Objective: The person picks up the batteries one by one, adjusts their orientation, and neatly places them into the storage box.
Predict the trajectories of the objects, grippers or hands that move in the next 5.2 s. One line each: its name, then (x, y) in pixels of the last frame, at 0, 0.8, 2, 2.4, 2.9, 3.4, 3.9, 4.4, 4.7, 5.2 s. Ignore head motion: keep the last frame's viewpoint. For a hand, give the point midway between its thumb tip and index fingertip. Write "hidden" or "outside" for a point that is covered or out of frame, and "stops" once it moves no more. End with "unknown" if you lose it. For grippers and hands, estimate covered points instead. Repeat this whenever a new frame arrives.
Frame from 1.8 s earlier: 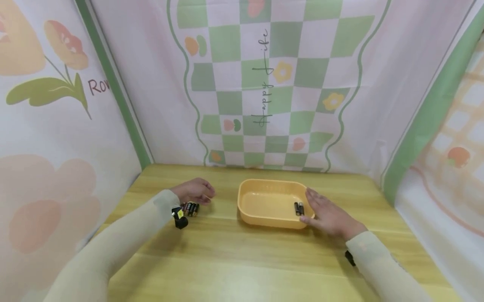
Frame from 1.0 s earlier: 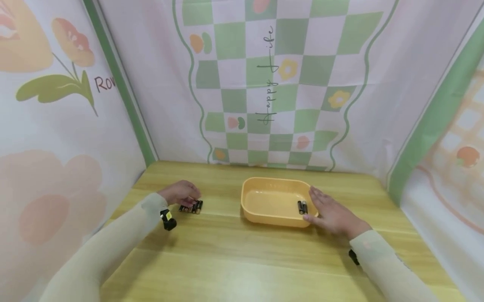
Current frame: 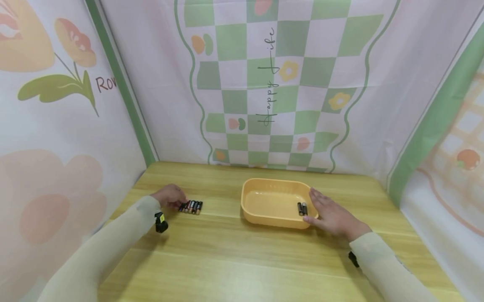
blue and black battery: hidden (180, 207) (178, 206) (180, 205) (180, 203) (184, 198) (188, 192) (193, 189) (197, 185) (205, 181)
left hand: (196, 201) (193, 201) (192, 202) (193, 199) (193, 197) (196, 192) (200, 187) (205, 184) (208, 182) (217, 178)

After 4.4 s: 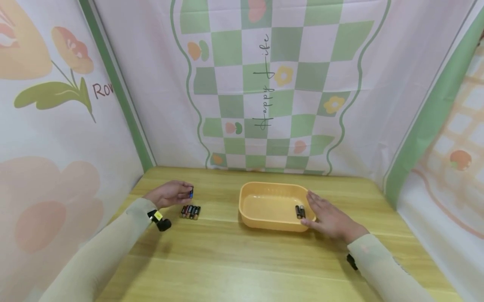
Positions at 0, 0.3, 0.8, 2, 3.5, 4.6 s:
blue and black battery: (191, 193) (194, 190) (203, 185) (233, 176) (256, 185) (273, 189)
left hand: (202, 188) (205, 186) (214, 182) (245, 172) (268, 180) (285, 185)

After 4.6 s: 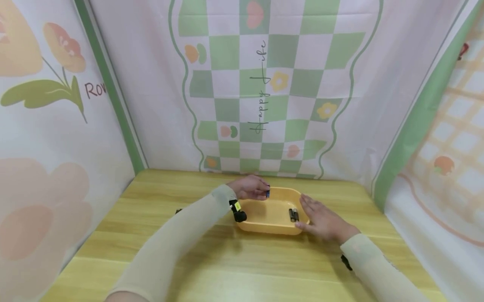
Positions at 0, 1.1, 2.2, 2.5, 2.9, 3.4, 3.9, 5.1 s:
blue and black battery: (268, 192) (279, 204) (284, 217) stops
left hand: (280, 188) (291, 201) (297, 213) (297, 214) (297, 214) (296, 214) (297, 213) (275, 198)

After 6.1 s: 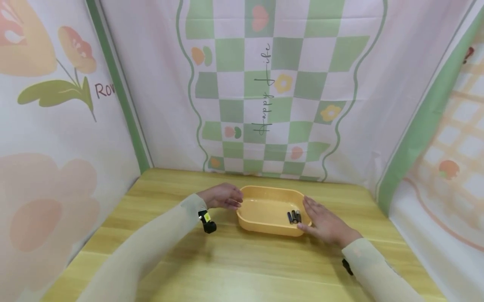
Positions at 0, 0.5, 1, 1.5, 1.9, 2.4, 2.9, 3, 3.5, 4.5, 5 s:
left hand: (252, 197) (233, 198) (217, 199) (206, 200) (196, 198) (191, 207) (191, 209) stops

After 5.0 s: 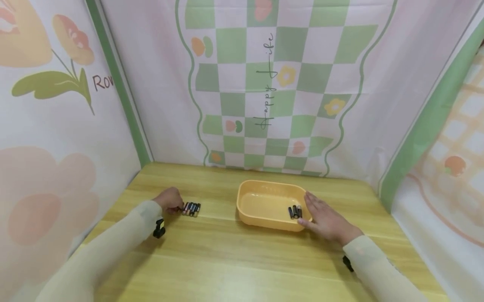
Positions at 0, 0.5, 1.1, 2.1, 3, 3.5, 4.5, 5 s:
black and copper battery: (181, 208) (181, 206) (185, 200) (201, 188) (230, 190) (242, 195) (257, 195) (266, 198)
left hand: (191, 207) (192, 207) (197, 198) (212, 185) (242, 188) (254, 193) (269, 194) (278, 197)

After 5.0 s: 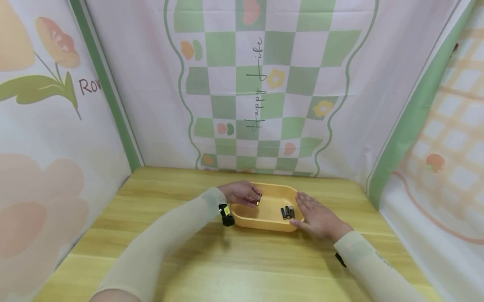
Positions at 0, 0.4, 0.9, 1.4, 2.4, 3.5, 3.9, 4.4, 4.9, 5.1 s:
black and copper battery: (259, 200) (263, 202) (272, 208) (278, 212) (281, 213) stops
left hand: (271, 198) (275, 201) (283, 207) (289, 210) (292, 210) (274, 195) (261, 188) (245, 188) (228, 186) (222, 186)

